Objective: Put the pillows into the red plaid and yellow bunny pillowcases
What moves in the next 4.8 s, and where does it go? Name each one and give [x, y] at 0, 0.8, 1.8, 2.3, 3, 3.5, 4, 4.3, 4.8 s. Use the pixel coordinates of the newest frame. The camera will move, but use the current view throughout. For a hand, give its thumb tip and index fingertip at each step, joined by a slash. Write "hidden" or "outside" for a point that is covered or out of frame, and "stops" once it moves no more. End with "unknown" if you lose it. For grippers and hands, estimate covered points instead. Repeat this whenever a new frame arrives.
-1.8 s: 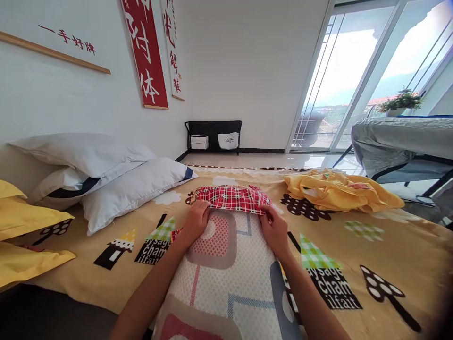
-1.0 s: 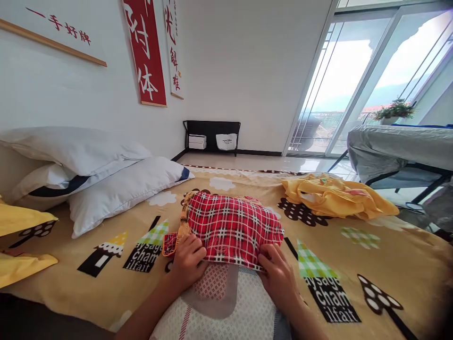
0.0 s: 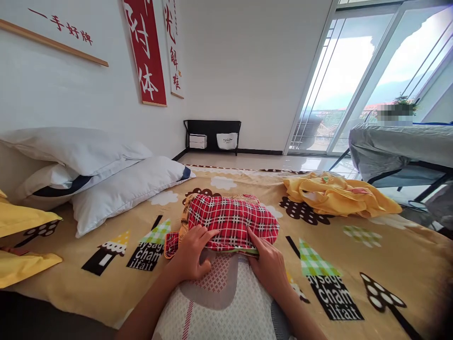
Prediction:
red plaid pillowcase: [229, 223] [223, 228] [231, 216] [226, 228] [228, 215] [227, 217] [228, 230] [228, 235] [231, 232]
white pillow with pink and grey pattern: [223, 297] [223, 297] [231, 297] [225, 301] [228, 302] [226, 317] stops
left hand: [207, 258]/[220, 233] [200, 233]/[203, 235] [176, 223]/[177, 223] [175, 247]/[175, 245] [180, 234]/[184, 233] [184, 233]/[182, 231] [195, 252]/[204, 246] [191, 263]/[208, 261] [179, 247]/[188, 240]
right hand: [249, 248]/[245, 226] [259, 264]/[250, 261] [280, 224]/[272, 228] [273, 253]/[281, 269] [275, 245]/[272, 245] [264, 248]/[260, 244] [257, 264]/[253, 259] [268, 268]/[254, 254] [272, 264]/[264, 256]

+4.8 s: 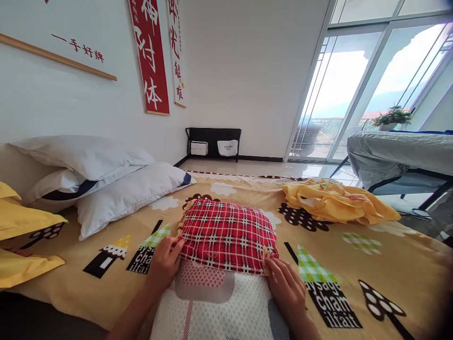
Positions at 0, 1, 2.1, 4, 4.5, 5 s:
red plaid pillowcase: [228, 236] [228, 251] [223, 245] [218, 238] [222, 239] [223, 236]
left hand: [178, 249]/[187, 243] [174, 279]/[176, 273] [203, 241]/[208, 239] [184, 190]/[180, 206] [201, 198]/[197, 196] [176, 210]/[179, 199]
right hand: [268, 268]/[260, 260] [286, 300]/[285, 300] [246, 245]/[241, 246] [240, 196]/[241, 196] [252, 205]/[253, 206] [265, 203]/[273, 204]

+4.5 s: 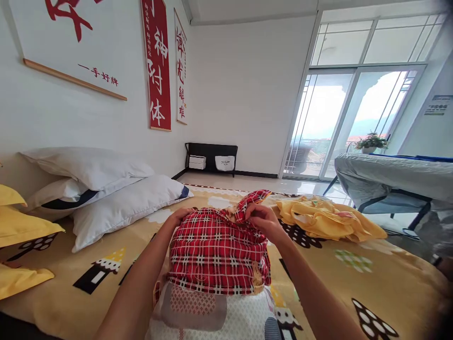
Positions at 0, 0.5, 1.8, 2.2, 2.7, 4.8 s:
red plaid pillowcase: [219, 250] [220, 246] [219, 246] [219, 244] [220, 239] [209, 204]
white pillow with pink and grey pattern: [216, 316] [216, 316] [216, 316] [216, 316] [216, 316] [228, 266]
left hand: [200, 210]/[196, 208] [177, 219]/[180, 209] [184, 229]/[188, 232] [184, 259]/[191, 233] [187, 257]/[199, 247] [196, 241]/[197, 239]
right hand: [247, 217]/[248, 217] [259, 215]/[267, 217] [259, 248]/[252, 252] [257, 265]/[251, 245] [254, 266]/[243, 252] [247, 246]/[252, 235]

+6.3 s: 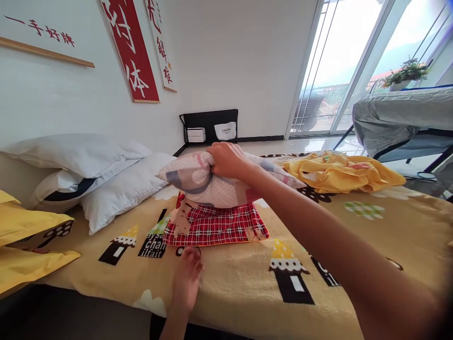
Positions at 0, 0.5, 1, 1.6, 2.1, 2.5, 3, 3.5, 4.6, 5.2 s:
red plaid pillowcase: [219, 225] [209, 230] [208, 212] [207, 185] [211, 185] [207, 186] [210, 183] [210, 184] [218, 186] [210, 187]
white pillow with pink and grey pattern: [221, 181] [221, 192] [218, 235] [214, 254] [224, 256] [226, 253] [225, 254] [224, 257] [222, 255] [214, 256]
left hand: [191, 254]/[194, 253] [233, 237]/[240, 235] unknown
right hand: [217, 162]/[212, 158] [217, 179]/[209, 174] [211, 263]/[199, 249] [209, 217]/[213, 200] [233, 213]/[241, 204] [230, 222]/[230, 206] [235, 215]/[234, 204] [232, 215]/[239, 211] [203, 303]/[196, 255] [195, 229]/[202, 229]

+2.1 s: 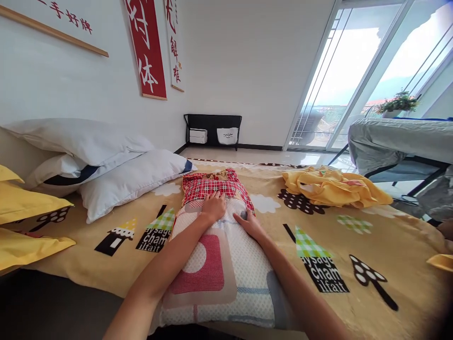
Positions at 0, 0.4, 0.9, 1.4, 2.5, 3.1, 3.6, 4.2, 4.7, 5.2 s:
white pillow with pink and grey pattern: [221, 257] [223, 254] [223, 255] [221, 258] [223, 254] [214, 255] [213, 253] [211, 250] [218, 245] [225, 240]
left hand: [225, 202]/[225, 198] [233, 194]/[234, 195] [233, 200]/[235, 199] [231, 201]/[233, 200] [213, 202]/[219, 195] [189, 202]/[191, 203] [187, 205]/[188, 210] [185, 207]/[184, 213] [212, 195]/[213, 195] [229, 200]/[220, 202]
right hand: [234, 216]/[241, 208] [230, 225]/[231, 209] [236, 218]/[235, 207] [233, 218]/[239, 214] [203, 299]/[199, 252] [199, 227]/[205, 228] unknown

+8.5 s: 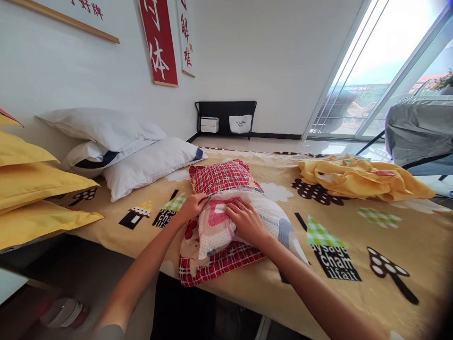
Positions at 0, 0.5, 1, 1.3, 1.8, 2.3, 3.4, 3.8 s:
red plaid pillowcase: [222, 178] [219, 180] [213, 176] [215, 178] [220, 178] [222, 179] [218, 181] [210, 178]
white pillow with pink and grey pattern: [239, 221] [236, 225] [231, 226] [237, 228] [231, 230] [240, 225] [236, 222] [232, 222]
left hand: [209, 198]/[206, 205] [200, 208]/[198, 214] [234, 194]/[236, 187] [248, 183]/[248, 185] [251, 199]/[251, 199] [193, 204]/[193, 198] [186, 219]/[187, 217] [231, 184]/[236, 181]
right hand: [235, 220]/[225, 210] [241, 240]/[227, 215] [252, 236]/[235, 218] [249, 235]/[235, 221] [255, 222]/[244, 205] [219, 239]/[208, 225] [233, 237]/[218, 219] [245, 231]/[231, 217]

